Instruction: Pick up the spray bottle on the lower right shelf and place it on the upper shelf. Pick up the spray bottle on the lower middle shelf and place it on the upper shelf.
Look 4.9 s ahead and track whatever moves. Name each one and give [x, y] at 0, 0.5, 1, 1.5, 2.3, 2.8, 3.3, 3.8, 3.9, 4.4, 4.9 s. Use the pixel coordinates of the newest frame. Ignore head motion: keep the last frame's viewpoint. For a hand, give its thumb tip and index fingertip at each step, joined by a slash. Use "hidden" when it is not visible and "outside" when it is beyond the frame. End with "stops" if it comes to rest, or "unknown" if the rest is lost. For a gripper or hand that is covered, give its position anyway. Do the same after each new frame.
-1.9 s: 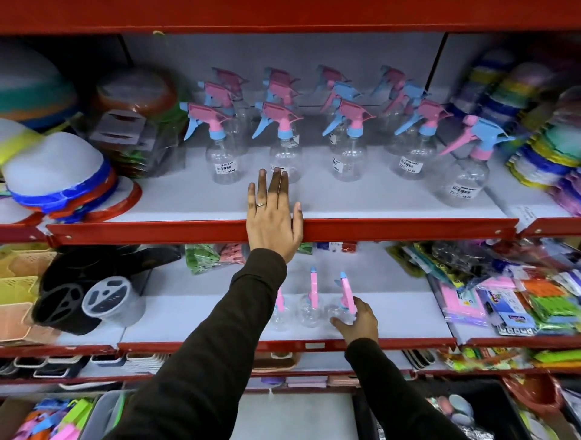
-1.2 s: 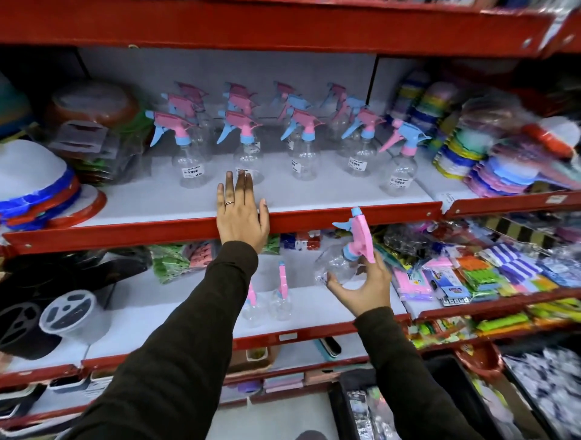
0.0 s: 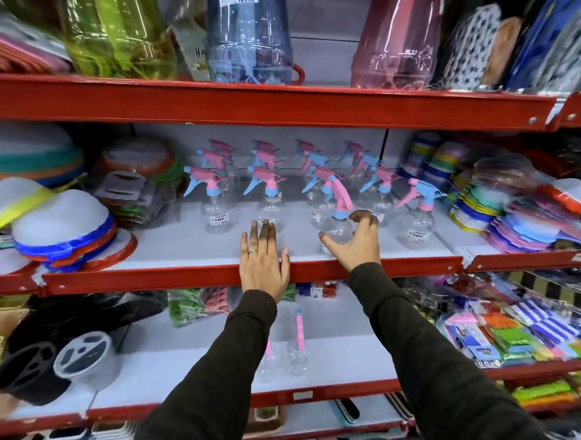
clear spray bottle with pink head: [298, 349] [298, 349] [298, 349] [298, 349] [298, 349] [298, 345] [304, 334] [291, 302] [289, 283] [270, 218] [270, 223]
left hand: [284, 250]/[267, 226] [285, 249]/[268, 226] [285, 249]/[268, 226] [285, 249]/[268, 227] [220, 248]/[204, 229] stops
right hand: [323, 235]/[349, 221] [327, 234]/[343, 216] [325, 233]/[344, 214] [325, 234]/[352, 213] [299, 342]/[309, 321] [287, 360]/[300, 343] [288, 354]/[306, 336] [279, 328]/[299, 299] [275, 310]/[295, 283] [259, 234]/[283, 215] [255, 235]/[284, 215]

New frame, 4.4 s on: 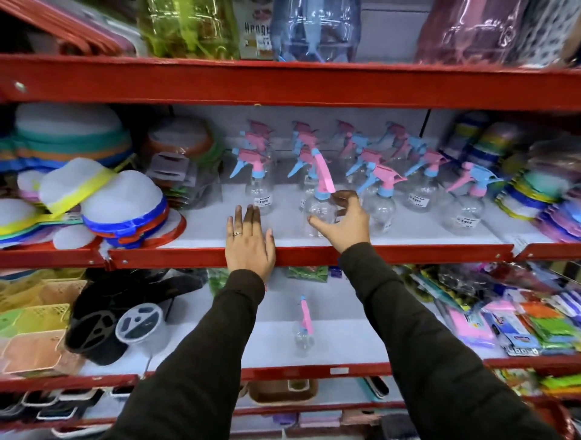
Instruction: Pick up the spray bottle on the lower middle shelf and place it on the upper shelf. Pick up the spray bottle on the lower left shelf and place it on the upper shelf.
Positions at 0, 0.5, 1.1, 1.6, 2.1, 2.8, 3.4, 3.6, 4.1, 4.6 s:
clear spray bottle with pink head: [304, 327] [304, 327] [304, 327] [304, 327] [304, 327] [300, 322] [284, 277] [284, 240] [258, 209] [256, 207]
left hand: [268, 230]/[252, 210] [268, 230]/[253, 210] [268, 230]/[252, 208] [267, 230]/[251, 208] [230, 228]/[213, 208] stops
right hand: [310, 217]/[332, 199] [304, 218]/[331, 199] [304, 218]/[330, 201] [305, 218]/[334, 201] [315, 304]/[320, 288] [282, 335]/[302, 319] [270, 298]/[290, 275] [270, 261]/[290, 237] [245, 224]/[267, 204] [241, 222]/[269, 203]

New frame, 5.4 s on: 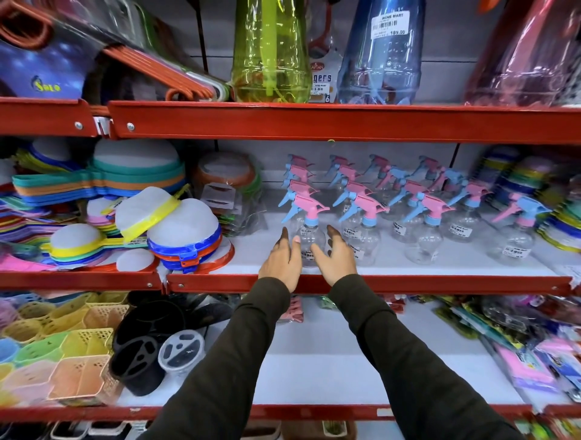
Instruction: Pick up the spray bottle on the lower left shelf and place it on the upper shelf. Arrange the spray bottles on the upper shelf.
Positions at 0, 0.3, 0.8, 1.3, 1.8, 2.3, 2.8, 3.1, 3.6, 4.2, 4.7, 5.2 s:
clear spray bottle with blue head: [518, 230] [518, 230] [518, 230] [518, 230] [518, 230] [518, 230] [518, 230] [518, 230] [518, 230] [518, 233] [494, 231] [486, 232]
left hand: [297, 238]/[287, 231] [294, 237]/[296, 240] [285, 241]/[280, 230] [354, 249]/[348, 235] [362, 241]/[349, 236] [367, 251]/[355, 235] [422, 241]/[406, 237] [426, 236]/[414, 235] [430, 243]/[421, 236] [515, 240]/[501, 242] [505, 235]/[491, 242] [500, 239]/[480, 244]
right hand: [311, 244]/[328, 226] [314, 247]/[323, 231] [329, 249]/[333, 231] [384, 253]/[387, 235] [379, 247]/[379, 233] [397, 249]/[394, 234] [457, 247]/[454, 231] [448, 248]/[442, 236] [472, 250]/[465, 233] [544, 250]/[548, 235] [520, 247]/[512, 233] [509, 248]/[501, 236]

